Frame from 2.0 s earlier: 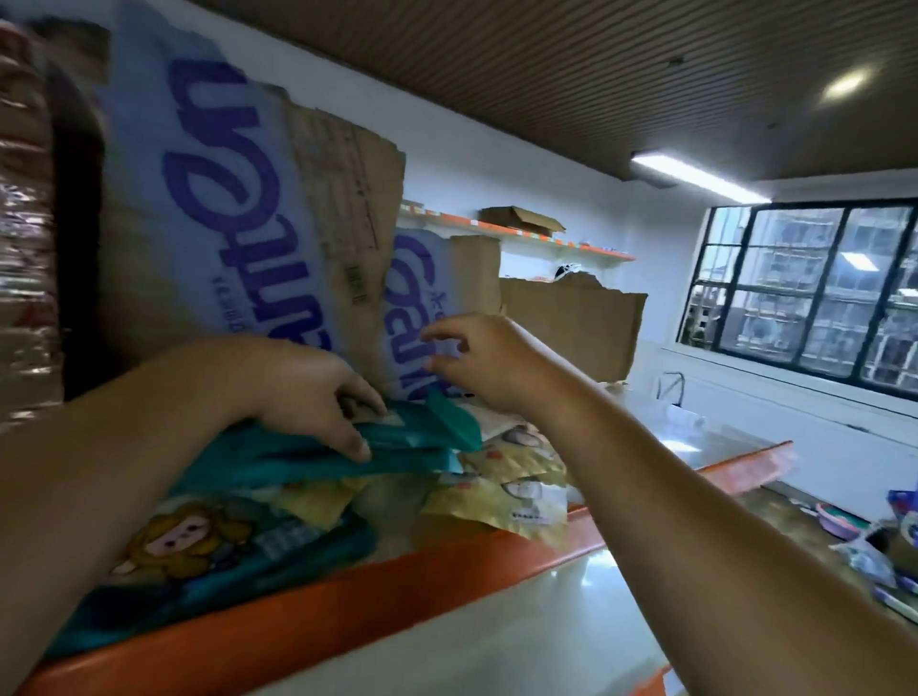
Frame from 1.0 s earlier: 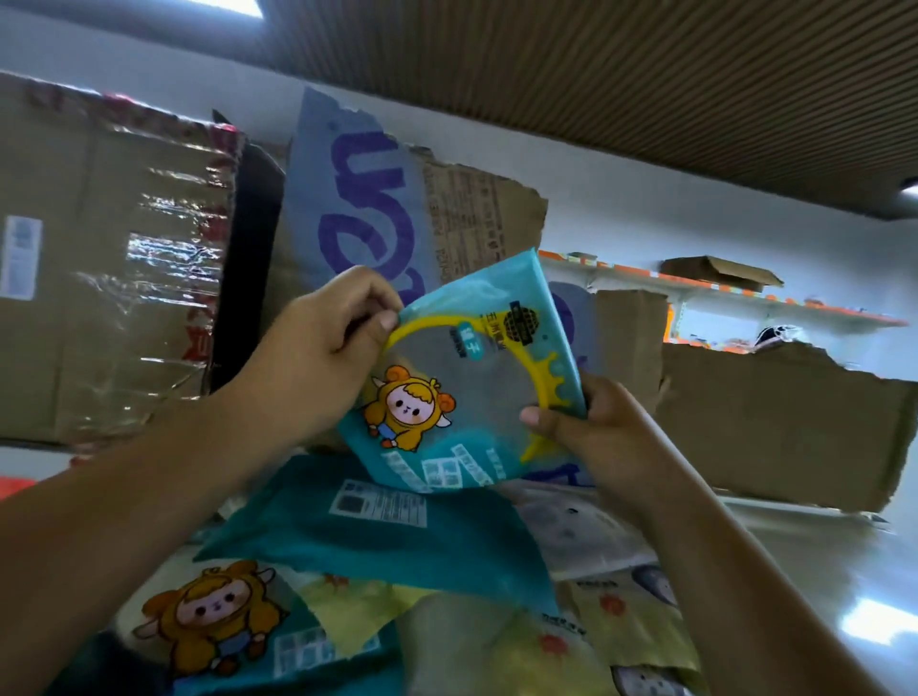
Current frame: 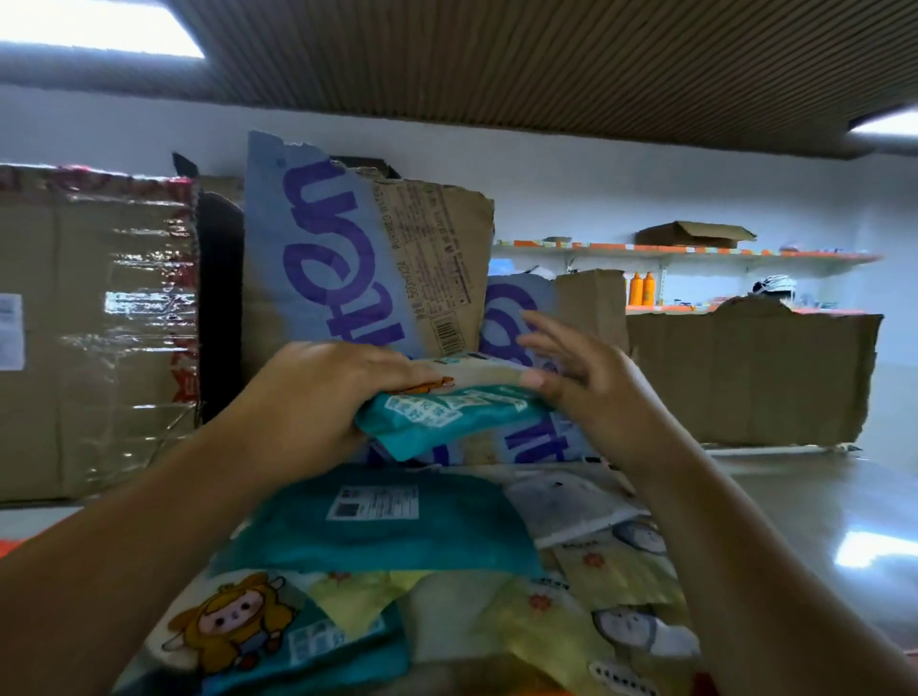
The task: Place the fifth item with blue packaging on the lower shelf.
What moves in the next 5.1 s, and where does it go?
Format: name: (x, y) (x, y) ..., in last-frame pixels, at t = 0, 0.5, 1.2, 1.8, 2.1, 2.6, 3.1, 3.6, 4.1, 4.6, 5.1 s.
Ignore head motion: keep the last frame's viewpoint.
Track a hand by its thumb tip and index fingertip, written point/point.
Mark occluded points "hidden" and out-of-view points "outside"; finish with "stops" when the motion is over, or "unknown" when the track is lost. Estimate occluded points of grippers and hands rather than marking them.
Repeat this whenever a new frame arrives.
teal-blue cartoon mirror packet: (452, 406) (439, 432) outside hidden hidden outside outside outside outside outside outside
left hand: (396, 437)/(445, 368) (394, 458)/(453, 398) outside unknown
right hand: (511, 372)/(519, 308) (514, 435)/(467, 390) (83, 473)/outside outside unknown

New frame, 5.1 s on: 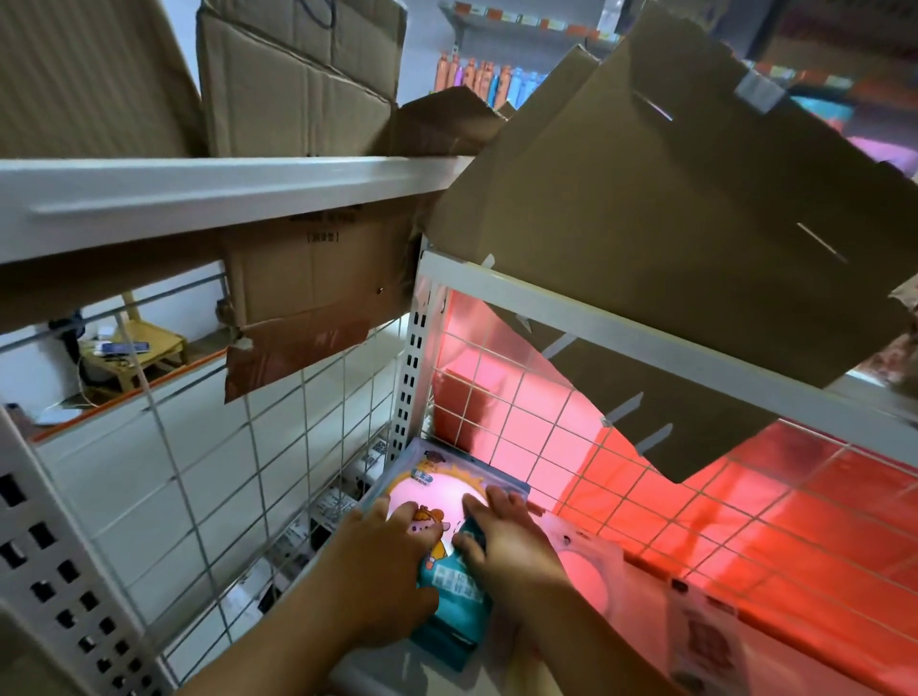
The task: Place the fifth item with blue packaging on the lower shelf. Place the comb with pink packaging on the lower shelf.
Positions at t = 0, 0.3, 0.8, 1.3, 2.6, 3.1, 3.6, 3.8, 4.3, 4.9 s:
left hand: (434, 578)/(444, 507) (443, 549)/(444, 517) (416, 519)/(405, 468) (419, 523)/(418, 463) outside unknown
right hand: (455, 533)/(464, 496) (453, 533)/(456, 500) (444, 565)/(490, 518) (446, 573)/(493, 508) outside unknown

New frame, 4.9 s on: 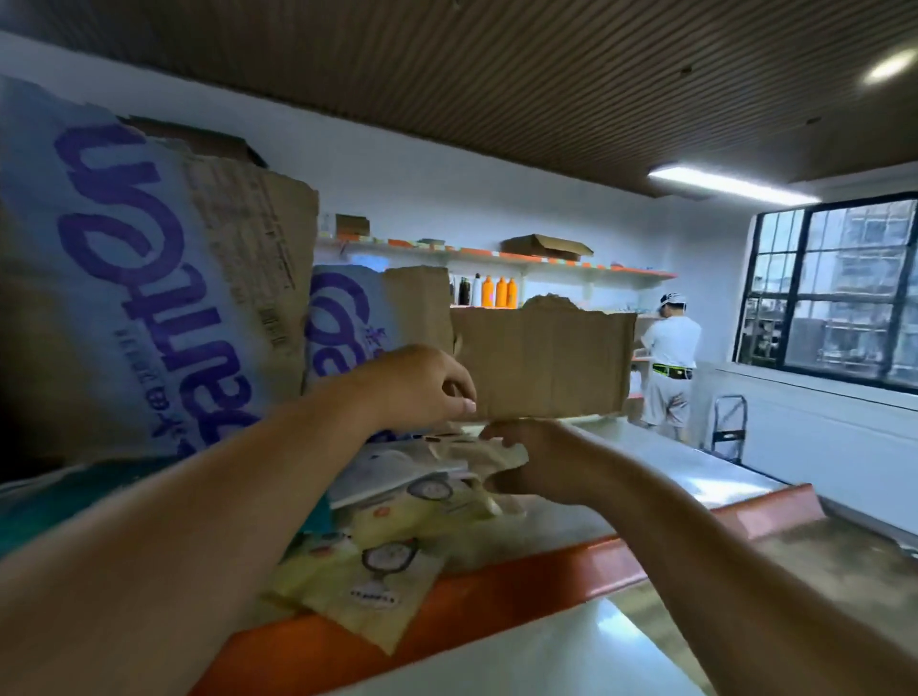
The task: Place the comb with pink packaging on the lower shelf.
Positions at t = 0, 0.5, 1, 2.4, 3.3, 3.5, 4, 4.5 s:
comb in pink card packaging: hidden (483, 450) (509, 403) (514, 381) outside hidden hidden outside
left hand: (478, 404)/(478, 404) (461, 439)/(464, 422) (489, 445)/(508, 368) (488, 387)/(501, 377) outside unknown
right hand: (492, 486)/(487, 449) (516, 459)/(491, 452) (539, 422)/(514, 386) (523, 405)/(524, 357) (4, 454)/(16, 376) unknown

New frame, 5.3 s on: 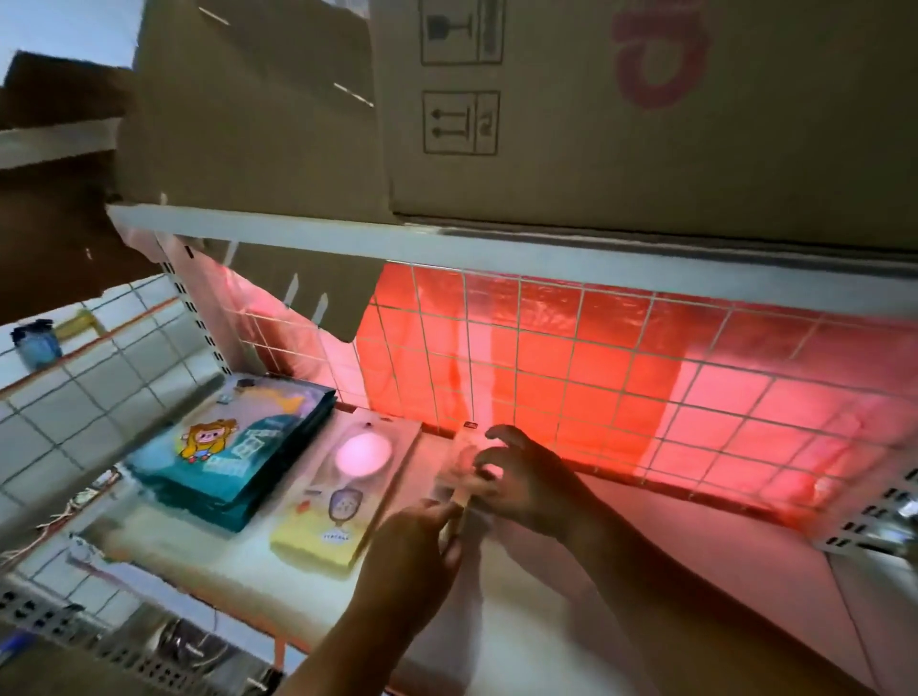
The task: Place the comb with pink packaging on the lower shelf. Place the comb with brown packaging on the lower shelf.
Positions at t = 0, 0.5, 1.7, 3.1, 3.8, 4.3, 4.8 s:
comb in pink card packaging: (463, 466) (466, 481) (469, 480) (469, 478) (412, 574) hidden hidden
left hand: (466, 532)/(474, 512) (462, 556)/(462, 535) (466, 564)/(464, 535) (471, 565)/(467, 524) (489, 467)/(495, 405) unknown
right hand: (470, 503)/(475, 474) (470, 512)/(470, 474) (467, 513)/(467, 473) (468, 513)/(468, 472) (513, 463)/(524, 402) unknown

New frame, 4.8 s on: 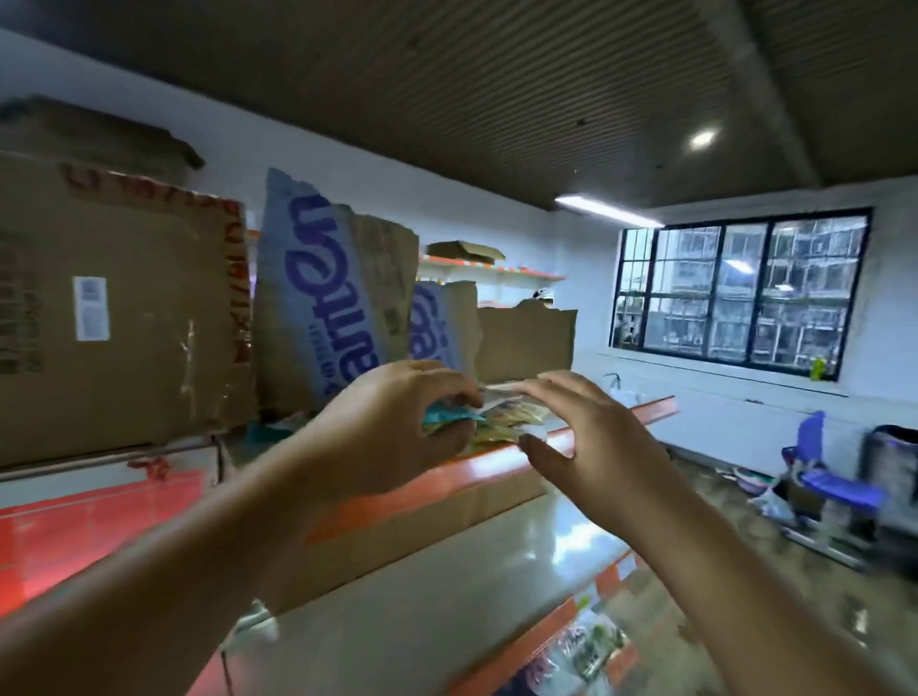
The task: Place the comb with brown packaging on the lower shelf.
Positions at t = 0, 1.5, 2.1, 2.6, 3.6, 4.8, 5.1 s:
comb in brown-printed card packaging: hidden hidden (505, 405) (532, 374) (503, 327) (498, 322) (502, 317)
right hand: (524, 442)/(511, 386) (512, 370)/(501, 361) (494, 395)/(491, 398) (529, 376)/(518, 373) (539, 319)/(511, 327) (493, 345)/(495, 309) (500, 339)/(502, 307)

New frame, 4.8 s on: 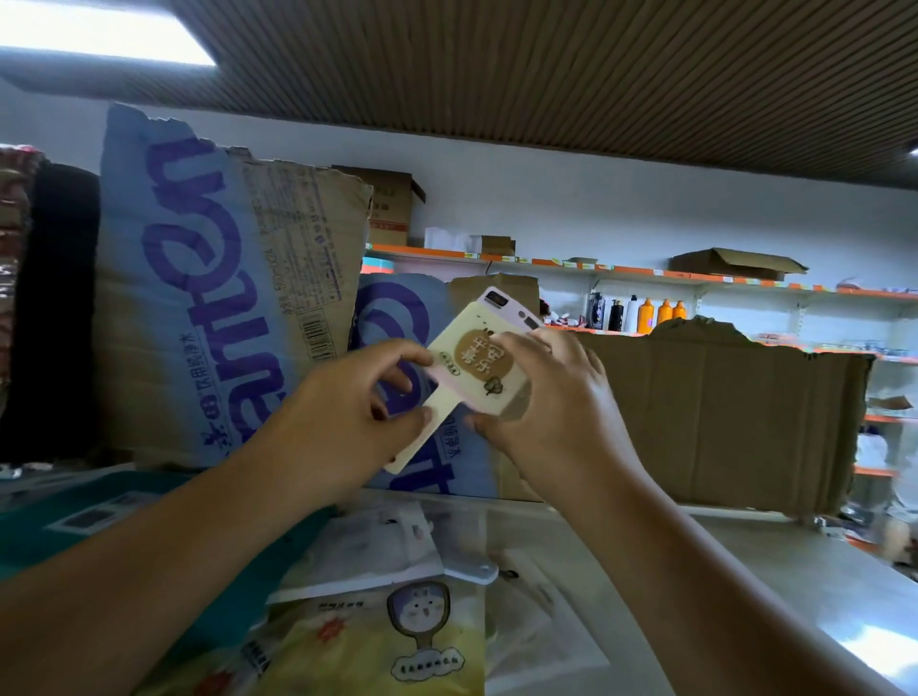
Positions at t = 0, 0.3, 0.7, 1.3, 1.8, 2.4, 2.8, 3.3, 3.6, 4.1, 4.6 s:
comb in brown-printed card packaging: (478, 359) (473, 348) (88, 218) hidden outside outside outside outside outside outside outside
left hand: (437, 407)/(445, 354) (437, 403)/(438, 376) outside/(7, 283) unknown
right hand: (467, 413)/(496, 328) (459, 402)/(500, 324) (59, 302)/(155, 190) unknown

